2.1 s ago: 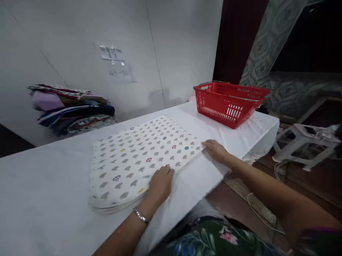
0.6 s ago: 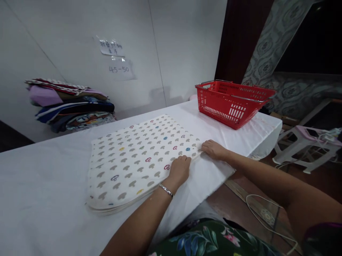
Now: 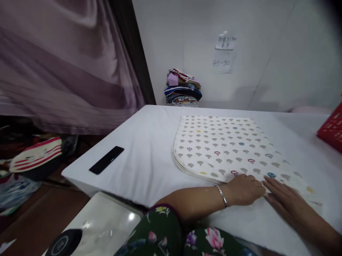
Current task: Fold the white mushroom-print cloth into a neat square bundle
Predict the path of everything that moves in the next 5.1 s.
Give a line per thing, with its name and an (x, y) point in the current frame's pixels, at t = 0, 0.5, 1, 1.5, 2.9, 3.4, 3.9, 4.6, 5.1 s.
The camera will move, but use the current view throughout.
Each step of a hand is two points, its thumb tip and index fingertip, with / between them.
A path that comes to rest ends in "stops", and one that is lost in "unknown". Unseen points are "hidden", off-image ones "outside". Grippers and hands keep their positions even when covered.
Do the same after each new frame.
left hand: (259, 194)/(258, 193) (188, 173)/(194, 171) (191, 173)/(196, 171) (191, 170)/(192, 170) (200, 175)/(201, 177) (200, 176)/(201, 178) (200, 176)/(201, 178) (197, 179)/(202, 177) (193, 174)/(198, 174)
right hand: (272, 201)/(265, 181) (255, 201)/(248, 181) (212, 181)/(207, 176) (213, 177)/(207, 172) (225, 182)/(222, 181) (233, 185)/(230, 186) (231, 185)/(227, 186) (231, 188)/(223, 184) (229, 185)/(229, 191)

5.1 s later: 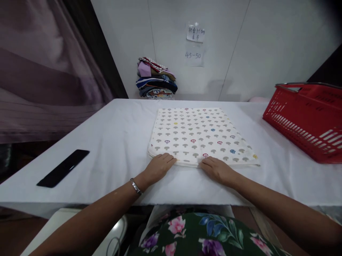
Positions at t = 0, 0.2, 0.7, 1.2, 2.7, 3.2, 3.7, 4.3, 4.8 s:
white mushroom-print cloth: (197, 132) (197, 131) (196, 130) (196, 130) (195, 131) (194, 130) (190, 129) (187, 129) (185, 129)
left hand: (171, 163)/(176, 162) (171, 166)/(174, 165) (167, 166)/(171, 164) (157, 164)/(164, 160) (149, 159)/(149, 158) (148, 137)/(150, 141) (150, 133)/(153, 134) (150, 134)/(150, 132) (149, 134)/(149, 131)
right hand: (203, 166)/(203, 170) (203, 165)/(204, 170) (183, 167)/(182, 169) (173, 166)/(170, 166) (172, 169)/(166, 168) (173, 169)/(165, 168) (168, 165)/(167, 168) (154, 130)/(151, 132) (153, 129)/(153, 131)

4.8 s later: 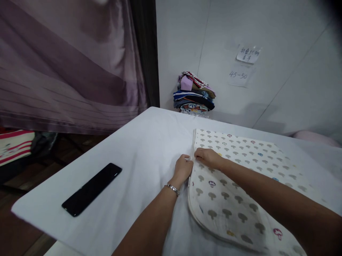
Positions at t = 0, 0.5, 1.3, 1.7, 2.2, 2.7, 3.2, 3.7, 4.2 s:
white mushroom-print cloth: (247, 174) (246, 174) (245, 173) (246, 173) (244, 173) (242, 172) (241, 169) stops
right hand: (198, 158)/(196, 160) (196, 159)/(191, 159) (196, 157)/(191, 159) (196, 158)/(190, 158) (200, 146)/(196, 147) (197, 141)/(193, 142) (198, 135)/(193, 136) (198, 132)/(196, 131) (197, 130)/(195, 130)

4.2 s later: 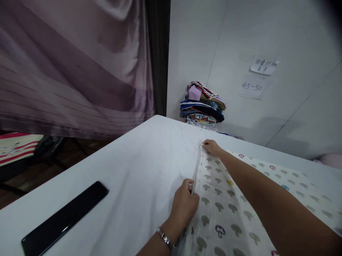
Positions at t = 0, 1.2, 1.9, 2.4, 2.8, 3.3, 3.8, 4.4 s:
white mushroom-print cloth: (264, 211) (261, 212) (262, 215) (265, 220) (266, 217) (264, 216) (263, 218) (268, 231)
left hand: (193, 196)/(195, 184) (191, 192)/(193, 180) (191, 192)/(194, 181) (192, 192)/(194, 180) (191, 192)/(193, 180) (191, 192)/(194, 180) (192, 190)/(193, 180) (194, 185)/(193, 176)
right hand: (204, 145)/(202, 146) (200, 152)/(200, 150) (199, 156)/(201, 156) unknown

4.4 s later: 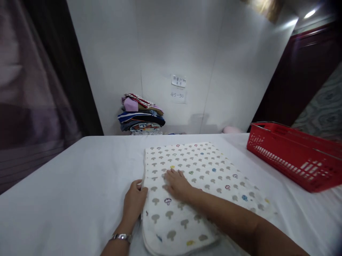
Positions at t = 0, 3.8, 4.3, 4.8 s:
white mushroom-print cloth: (195, 183) hidden (194, 163) (187, 164)

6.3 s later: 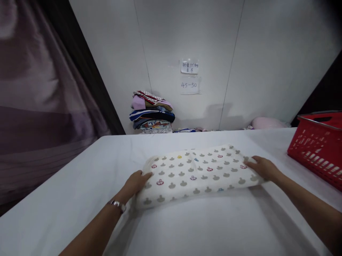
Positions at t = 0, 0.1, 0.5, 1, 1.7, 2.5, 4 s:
white mushroom-print cloth: (197, 175) (204, 186) (205, 192) stops
left hand: (152, 174)/(145, 179) (153, 186)/(147, 191) (166, 184)/(162, 173) (175, 183)/(168, 170) unknown

